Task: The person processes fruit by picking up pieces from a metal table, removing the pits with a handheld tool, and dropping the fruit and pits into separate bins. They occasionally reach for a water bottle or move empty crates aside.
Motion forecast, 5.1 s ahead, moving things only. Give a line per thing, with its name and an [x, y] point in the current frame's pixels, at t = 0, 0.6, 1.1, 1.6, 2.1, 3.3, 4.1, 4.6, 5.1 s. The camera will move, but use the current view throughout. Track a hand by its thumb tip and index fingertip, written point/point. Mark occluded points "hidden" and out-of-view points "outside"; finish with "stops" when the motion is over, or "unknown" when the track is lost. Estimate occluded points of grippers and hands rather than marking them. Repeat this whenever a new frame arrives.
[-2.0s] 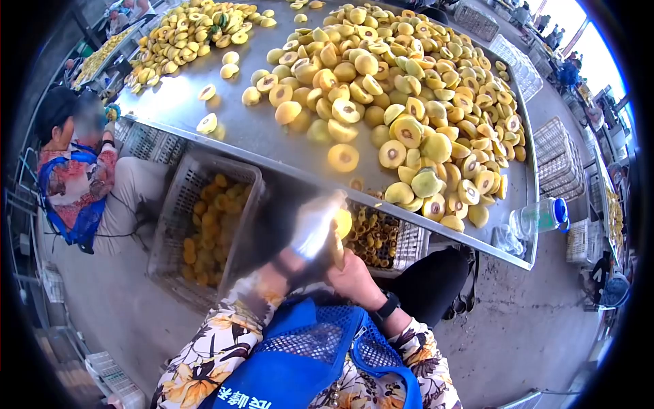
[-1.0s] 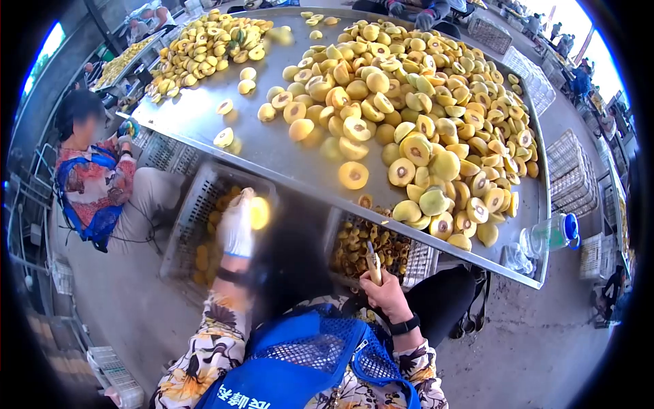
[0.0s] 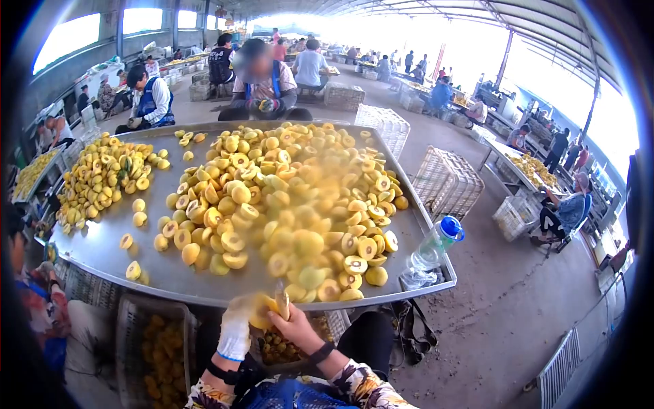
wooden-handled pitting knife: [282, 302] [264, 323] [268, 339] [263, 342] [262, 344] [266, 345] [269, 306] [284, 290] [257, 312]
yellow peach half: [262, 311] [250, 310] [258, 322] [256, 323] [257, 325] hidden hidden hidden hidden
yellow peach half: [235, 259] [235, 259] [235, 259] [235, 259] [235, 259] [235, 259] hidden hidden [254, 325]
left hand: [249, 300]/[254, 297] [233, 299]/[248, 301] [251, 307]/[262, 312] [247, 312]/[252, 310] [252, 309]/[259, 315] [185, 295]/[176, 298] [253, 267]/[241, 249] [263, 280]/[259, 278] [239, 309]/[251, 307]
right hand: [269, 315]/[267, 305] [270, 342]/[274, 330] [274, 355]/[278, 345] [261, 354]/[264, 350] [263, 363]/[259, 358] [265, 361]/[267, 359] [260, 315]/[263, 310] [272, 301]/[280, 293] [263, 323]/[259, 304]

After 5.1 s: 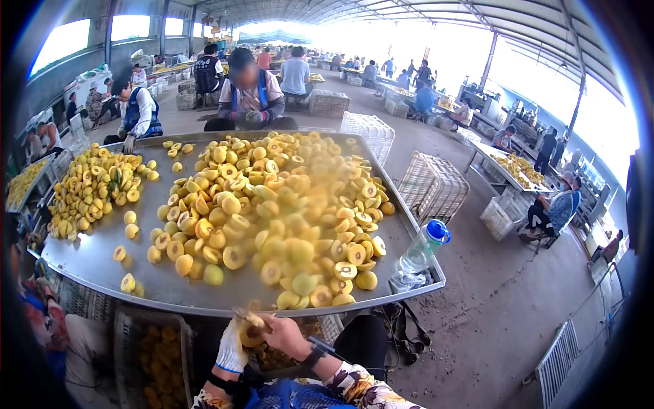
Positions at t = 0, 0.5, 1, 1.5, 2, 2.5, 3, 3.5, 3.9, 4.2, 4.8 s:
wooden-handled pitting knife: [253, 319] [273, 315] [256, 328] [254, 335] [254, 334] [254, 342] [255, 346] [254, 348] [250, 346] [251, 349] [261, 356]
yellow peach half: [251, 332] [250, 325] [241, 317] [243, 323] [249, 321] [246, 321] [251, 327] [250, 329] [245, 325] [247, 329] hidden
left hand: [236, 317]/[247, 315] [230, 312]/[243, 311] [228, 310]/[237, 307] [225, 309]/[239, 311] [235, 312]/[242, 309] [236, 316]/[238, 311] [244, 314]/[248, 315] [241, 314]/[248, 315] [233, 309]/[240, 312] [237, 313]/[244, 315] [174, 321]/[164, 321]
right hand: [260, 330]/[255, 312] [260, 322]/[264, 324] [262, 347]/[268, 338] [263, 355]/[267, 346] [265, 353]/[271, 346] [254, 354]/[259, 349] [256, 359]/[260, 354] [255, 359]/[257, 357] [250, 360]/[249, 357] [250, 367]/[249, 362] [262, 367]/[266, 365]

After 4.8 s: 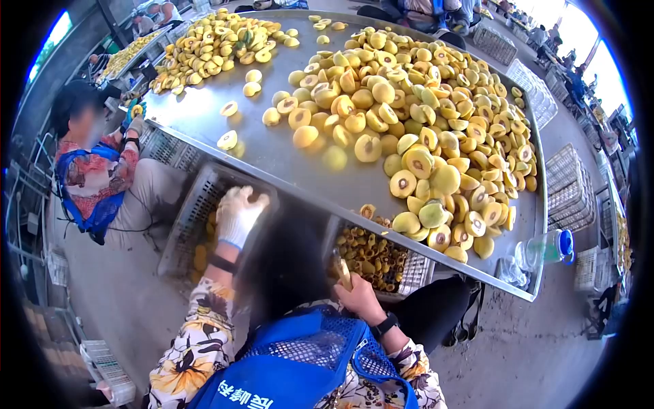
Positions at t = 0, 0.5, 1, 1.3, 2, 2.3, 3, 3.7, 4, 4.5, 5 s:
wooden-handled pitting knife: [343, 273] [362, 266] [349, 242] [354, 247] [340, 260] [343, 264] [340, 261] [345, 269] [357, 263] [349, 250] [389, 235]
greenish peach half: [335, 157] [337, 186] [339, 223] [348, 227] [339, 235] [346, 242] [345, 239] hidden hidden hidden hidden
orange-yellow peach half: [305, 136] [305, 136] [305, 136] [305, 136] [305, 136] [305, 136] [305, 136] [299, 122] [315, 149] [332, 231] [360, 235]
left hand: [265, 197]/[252, 193] [349, 163]/[346, 155] [331, 203]/[343, 207] [342, 216]/[348, 214] [336, 214]/[345, 218] [345, 223]/[351, 225] [347, 217]/[352, 224] [311, 135]/[301, 118] [310, 135]/[317, 138] [321, 205]/[334, 214] [349, 224]/[353, 218]
right hand: [337, 285]/[342, 284] [353, 279]/[358, 281] [345, 260]/[355, 259] [349, 268]/[358, 264] [337, 273]/[341, 268] [332, 280]/[332, 275] [330, 282]/[327, 275] [344, 283]/[348, 276] [351, 273]/[359, 260] [344, 262]/[351, 258] [374, 236]/[367, 239]

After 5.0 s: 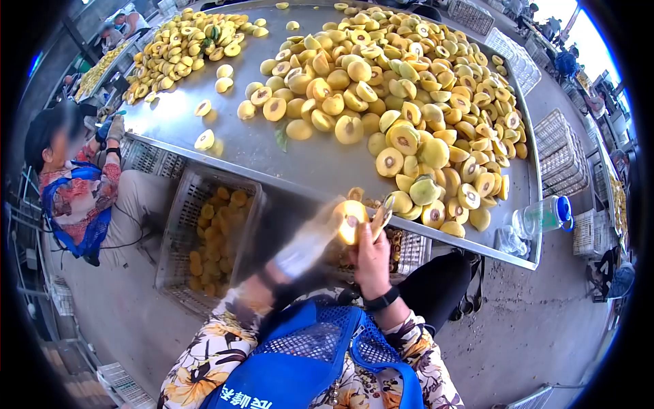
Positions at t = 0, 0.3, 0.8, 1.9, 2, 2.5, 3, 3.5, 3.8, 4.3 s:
wooden-handled pitting knife: [380, 219] [347, 238] [353, 244] [341, 255] [339, 256] [338, 255] [333, 253] [336, 255] [344, 260] [390, 246]
orange-yellow peach half: [350, 221] [334, 220] [348, 226] [347, 231] [346, 234] [345, 233] [348, 235] [225, 216] hidden hidden
yellow peach half: [349, 129] [349, 129] [349, 129] [349, 129] [349, 129] [349, 129] [349, 129] [349, 129] [349, 129] [386, 159]
left hand: [337, 212]/[341, 205] [313, 198]/[337, 203] [338, 216]/[341, 209] [343, 215]/[348, 217] [343, 216]/[348, 222] [336, 210]/[343, 217] [334, 203]/[339, 225] [217, 185]/[224, 191] [313, 139]/[307, 126] [375, 179]/[377, 155]
right hand: [365, 221]/[358, 226] [341, 251]/[351, 240] [346, 262]/[356, 259] [333, 274]/[332, 271] [332, 272]/[334, 268] [326, 277]/[328, 273] [319, 276]/[318, 271] [337, 282]/[339, 276] [339, 275]/[347, 270] [375, 255]/[385, 245]

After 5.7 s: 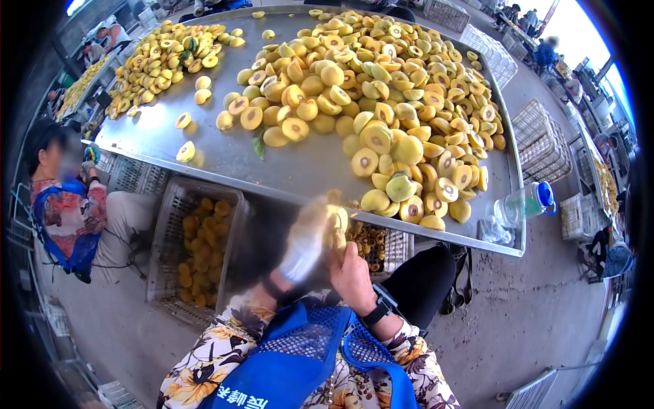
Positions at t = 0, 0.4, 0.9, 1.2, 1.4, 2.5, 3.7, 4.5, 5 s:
wooden-handled pitting knife: [339, 239] [332, 245] [336, 245] [334, 249] [327, 253] [320, 256] [340, 264] [327, 238] [327, 253]
yellow peach half: [336, 219] [327, 223] [339, 223] [336, 223] [326, 228] [328, 234] hidden hidden hidden
yellow peach half: [276, 136] [276, 136] [276, 136] [276, 136] [276, 136] [276, 136] [276, 130] [316, 215] [323, 224]
left hand: [323, 214]/[323, 204] [318, 205]/[325, 205] [328, 208]/[331, 204] [326, 209]/[328, 206] [311, 208]/[321, 207] [323, 208]/[331, 213] [291, 146]/[285, 133] [307, 194]/[323, 201] [318, 209]/[327, 214]
right hand: [333, 257]/[343, 253] [329, 266]/[337, 257] [330, 264]/[338, 255] [327, 263]/[331, 253] [320, 267]/[325, 255] [307, 279]/[309, 269] [333, 275]/[343, 275] [327, 259]/[337, 254] [323, 268]/[326, 259]

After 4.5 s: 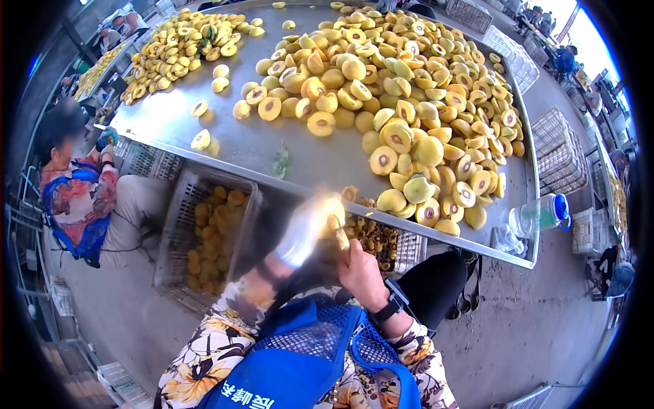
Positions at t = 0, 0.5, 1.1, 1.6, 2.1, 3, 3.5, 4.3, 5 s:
wooden-handled pitting knife: [340, 237] [339, 252] [333, 251] [338, 251] [374, 238] [381, 223] [361, 243] [345, 251] [337, 256]
yellow peach half: [321, 124] [321, 124] [321, 124] [321, 124] [329, 161] [341, 225] [351, 231] [349, 236] [345, 233]
left hand: [324, 192]/[339, 199] [333, 207]/[343, 212] [322, 206]/[337, 207] [268, 157]/[256, 152] [352, 135]/[347, 135] [325, 210]/[343, 205] [340, 218]/[350, 211] [343, 222]/[349, 221] [337, 212]/[345, 219]
right hand: [340, 259]/[349, 254] [335, 267]/[338, 258] [325, 278]/[322, 272] [335, 267]/[343, 265] [366, 251]/[371, 241] [374, 231]/[386, 229] [356, 259]/[367, 257] [340, 275]/[349, 263] [328, 270]/[332, 263]

